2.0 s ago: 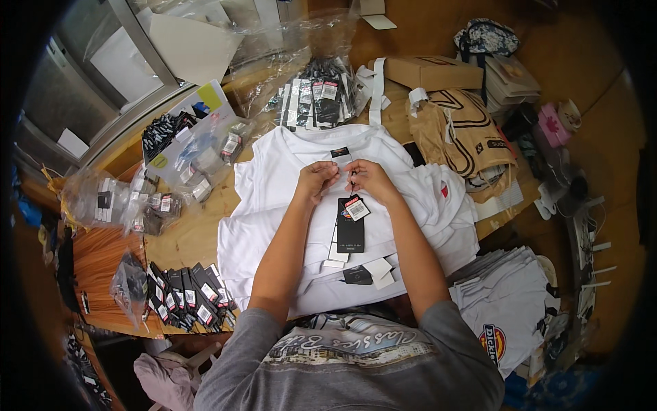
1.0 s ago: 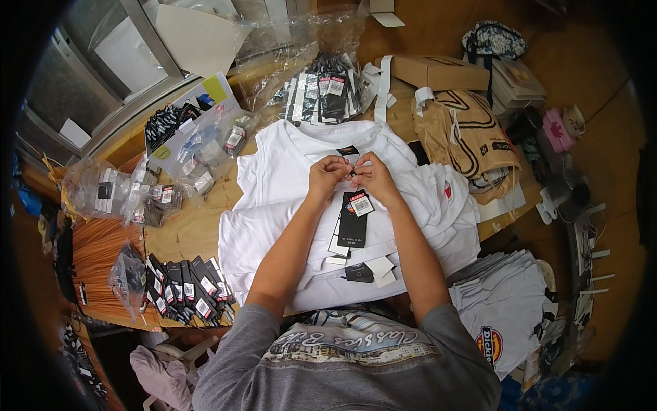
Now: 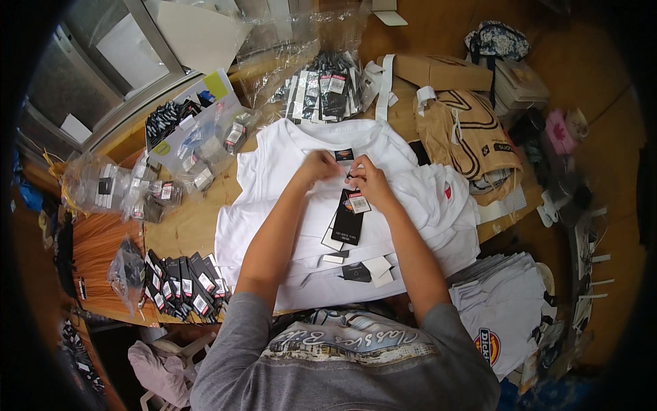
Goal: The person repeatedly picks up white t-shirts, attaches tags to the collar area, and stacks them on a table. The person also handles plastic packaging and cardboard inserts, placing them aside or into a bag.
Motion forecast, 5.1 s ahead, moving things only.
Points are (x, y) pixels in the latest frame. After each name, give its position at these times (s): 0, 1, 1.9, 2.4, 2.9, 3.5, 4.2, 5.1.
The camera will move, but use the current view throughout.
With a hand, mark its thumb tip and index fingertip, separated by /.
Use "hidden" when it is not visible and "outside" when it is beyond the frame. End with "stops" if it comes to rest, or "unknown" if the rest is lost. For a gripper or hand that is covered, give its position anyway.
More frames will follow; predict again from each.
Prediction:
black and white hang tag bunch: (348, 216) (347, 249) hidden hidden hidden hidden hidden hidden
stack of white Dickies t-shirts: (344, 216) (339, 235) (350, 229) (351, 229) (345, 220) (345, 218) (394, 204) (481, 385)
left hand: (336, 163)/(329, 161) (244, 262)/(250, 248) (417, 250)/(419, 204) (397, 244)/(398, 209) (355, 199)/(349, 179) (309, 206)/(311, 190) (293, 297)/(273, 291) (529, 308)/(542, 307)
right hand: (353, 178)/(355, 167) (428, 210)/(422, 199) (468, 224)/(475, 216) (448, 236)/(459, 223) (429, 252)/(440, 229) (433, 269)/(439, 248) (565, 355)/(565, 311) unknown

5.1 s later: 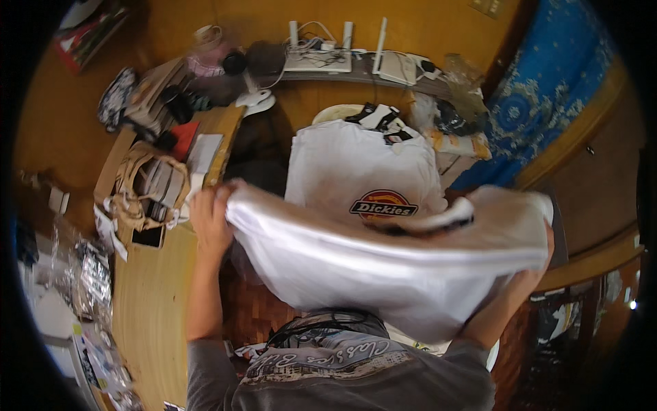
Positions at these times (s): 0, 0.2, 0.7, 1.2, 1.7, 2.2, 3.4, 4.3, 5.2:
stack of white Dickies t-shirts: (385, 252) (424, 141) (373, 186) (272, 205) stops
left hand: (228, 202)/(227, 186) (234, 113)/(233, 92) (290, 236)/(296, 227) (333, 191)/(336, 171) (331, 166)/(338, 147) (351, 201)/(356, 192) (183, 366)/(168, 364) outside unknown
right hand: (546, 235)/(544, 211) (567, 179)/(552, 166) (437, 239)/(440, 232) (397, 190)/(400, 171) (398, 164)/(403, 145) (403, 161)/(408, 144) (264, 220)/(254, 218) (72, 320)/(71, 323) (41, 293)/(39, 294)

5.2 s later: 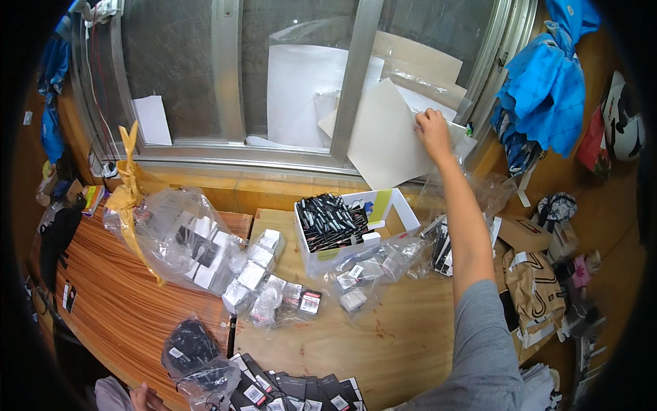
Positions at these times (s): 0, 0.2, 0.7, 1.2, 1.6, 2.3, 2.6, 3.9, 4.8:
cardboard insert in clear plastic bag: (310, 92) (310, 92) (310, 92) (310, 91) (278, 85) (419, 308) (485, 322) outside outside
left hand: (147, 393)/(143, 382) (148, 386)/(144, 376) (141, 384)/(137, 373) (149, 403)/(144, 394) outside (360, 361)/(287, 351) (354, 372)/(353, 362) unknown
right hand: (422, 127)/(419, 119) (433, 122)/(434, 118) (413, 102)/(406, 88) (313, 47)/(308, 35) (246, 92)/(236, 66) (592, 116)/(566, 11) (580, 224)/(600, 179) (441, 394)/(423, 382) outside

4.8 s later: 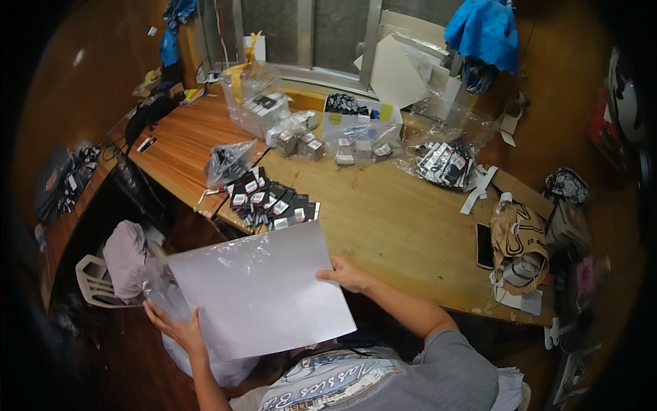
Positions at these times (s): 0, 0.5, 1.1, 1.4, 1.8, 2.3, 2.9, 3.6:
cardboard insert in clear plastic bag: (257, 293) (273, 270) (332, 151) (440, 23) (432, 24) (410, 28) (427, 50) (427, 50)
left hand: (196, 308)/(154, 303) (241, 259)/(235, 239) (333, 135)/(330, 121) (306, 163)/(308, 140) (275, 200)/(277, 174) (284, 200)/(288, 180) (310, 190)/(315, 173) (300, 202)/(303, 184)
right hand: (314, 275)/(307, 264) (292, 252)/(278, 238) (348, 157)/(337, 141) (476, 36)/(479, 37) (478, 19)/(474, 14) (448, 34)/(447, 21) (410, 87)/(407, 83) (441, 62)/(446, 53)

